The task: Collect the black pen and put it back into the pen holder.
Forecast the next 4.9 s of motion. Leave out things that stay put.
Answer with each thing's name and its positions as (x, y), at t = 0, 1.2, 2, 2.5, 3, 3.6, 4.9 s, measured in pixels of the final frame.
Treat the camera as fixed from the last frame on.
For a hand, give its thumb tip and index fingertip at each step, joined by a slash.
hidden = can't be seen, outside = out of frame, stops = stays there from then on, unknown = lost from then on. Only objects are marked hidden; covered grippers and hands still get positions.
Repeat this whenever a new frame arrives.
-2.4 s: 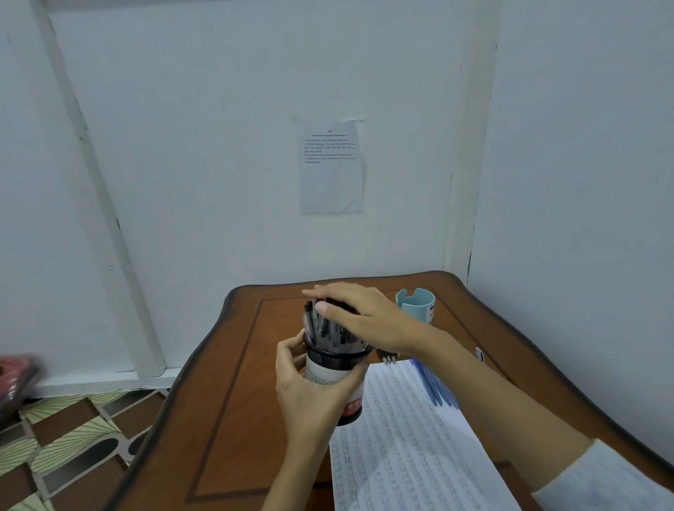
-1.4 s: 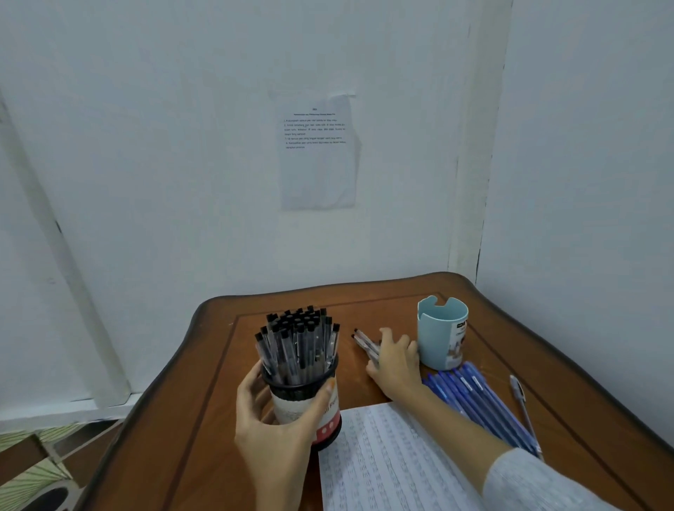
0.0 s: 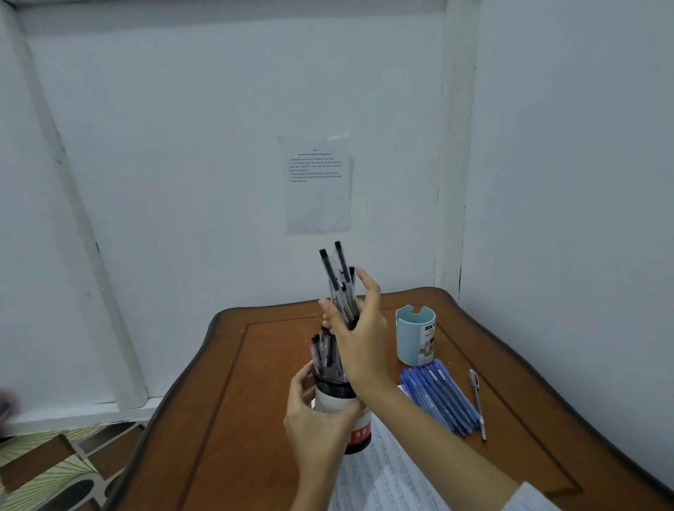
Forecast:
black pen holder with white and red label: (343, 413) (342, 415) (334, 412) (340, 409) (346, 403) (335, 395) (303, 380)
bunch of black pens: (343, 293) (355, 328) (334, 335) (345, 329) (350, 327) (335, 324) hidden
left hand: (367, 394)/(319, 361) (367, 395)/(320, 362) (362, 396)/(312, 358) (372, 398)/(319, 353) (377, 390)/(324, 349) (368, 384)/(317, 341) (321, 369)/(279, 345)
right hand: (322, 298)/(354, 266) (337, 304)/(344, 305) (302, 340)/(320, 293) (323, 350)/(354, 290) (315, 338)/(359, 272) (301, 345)/(319, 276) (357, 439)/(361, 398)

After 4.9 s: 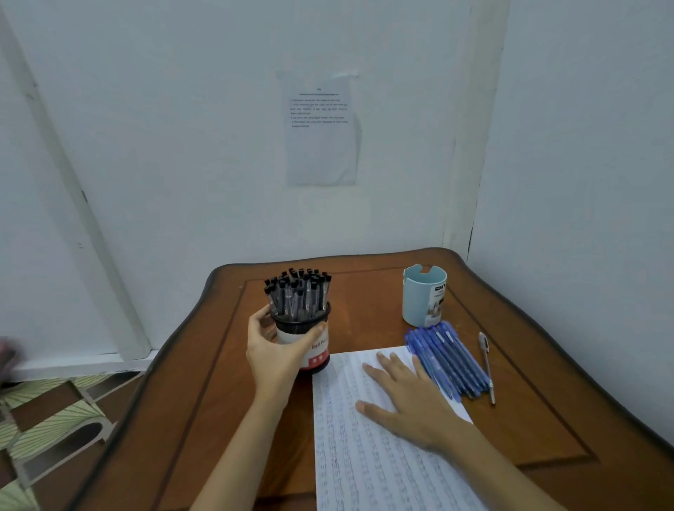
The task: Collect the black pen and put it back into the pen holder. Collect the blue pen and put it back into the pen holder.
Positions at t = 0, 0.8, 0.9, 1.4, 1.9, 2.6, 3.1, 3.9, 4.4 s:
light blue pen holder: (423, 296) (423, 296) (423, 296) (423, 296) (427, 295) (410, 288) (377, 335) (342, 358) (357, 367)
bunch of blue pens: (437, 362) (437, 362) (437, 362) (437, 362) (437, 362) (437, 362) (426, 354) (407, 349) (419, 292)
left hand: (322, 329)/(277, 303) (329, 336)/(287, 307) (328, 345)/(284, 314) (393, 346)/(384, 332) (449, 304)/(402, 271) (432, 293)/(388, 259) (402, 346)/(356, 299) (363, 373)/(324, 323) (383, 385)/(342, 329)
right hand: (359, 400)/(364, 359) (360, 399)/(363, 356) (358, 396)/(365, 362) (474, 362)/(484, 342) (471, 365)/(482, 339) (479, 361)/(484, 346) (411, 356)/(431, 340) (411, 363)/(423, 347) (408, 307)/(430, 254)

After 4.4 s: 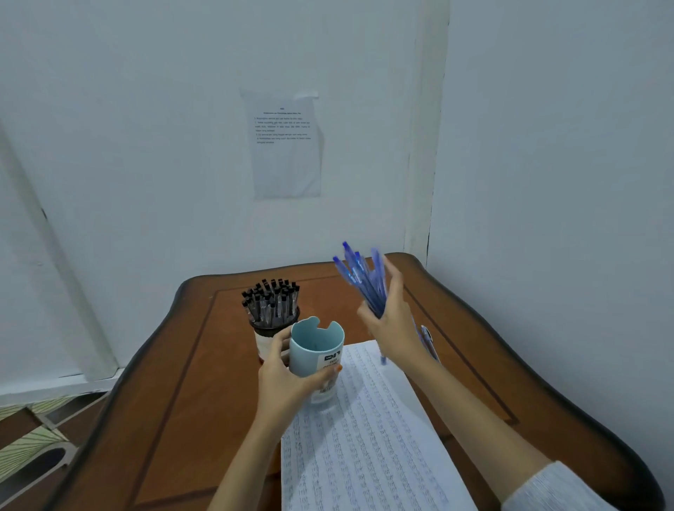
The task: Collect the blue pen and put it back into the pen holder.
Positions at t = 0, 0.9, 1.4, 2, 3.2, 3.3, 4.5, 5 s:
light blue pen holder: (317, 358) (348, 355) (354, 356) (354, 354) (354, 345) (353, 348) (366, 356) (358, 355)
bunch of blue pens: (371, 290) (368, 287) (375, 302) (362, 317) (364, 316) (362, 318) (372, 322) (355, 320)
bunch of blue pens with one clear pen: (428, 340) (428, 340) (428, 340) (428, 340) (413, 339) (410, 338) (414, 240) (372, 268)
left hand: (340, 373)/(304, 326) (376, 368)/(337, 319) (380, 371)/(341, 321) (378, 364)/(338, 315) (375, 355)/(341, 312) (373, 359)/(339, 317) (388, 365)/(350, 319) (388, 370)/(355, 321)
right hand: (361, 304)/(377, 256) (342, 286)/(380, 261) (355, 279)/(373, 268) (342, 295)/(358, 267) (391, 338)/(428, 327) (389, 339)/(423, 329) (382, 256)/(420, 198) (353, 279)/(391, 238)

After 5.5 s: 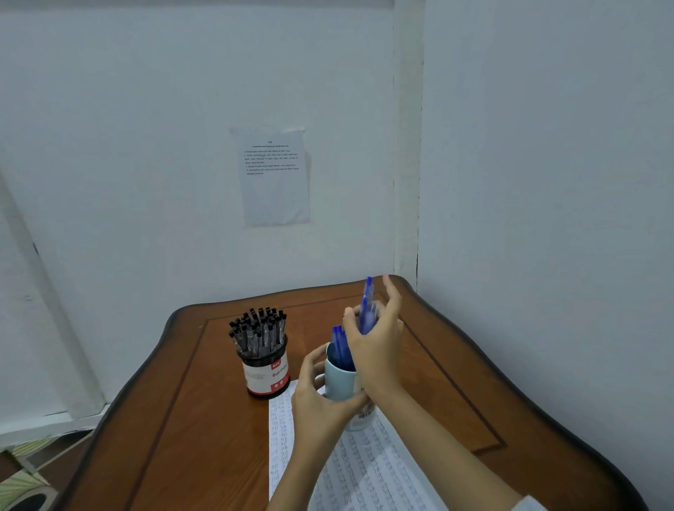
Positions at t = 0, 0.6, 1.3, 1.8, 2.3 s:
light blue pen holder: (343, 384) (342, 381) (341, 369) (354, 362) (367, 347)
bunch of blue pens: (341, 351) (335, 335) (341, 329) (345, 329) (360, 319)
bunch of blue pens with one clear pen: (366, 314) (357, 331) (358, 328) (365, 328) (377, 318)
left hand: (377, 396)/(336, 346) (379, 390)/(338, 343) (363, 372)/(322, 331) (349, 375)/(318, 341) (317, 413)/(278, 387)
right hand: (346, 307)/(377, 276) (313, 341)/(354, 290) (384, 309)/(365, 295) (342, 391)/(357, 346) (350, 364)/(372, 334)

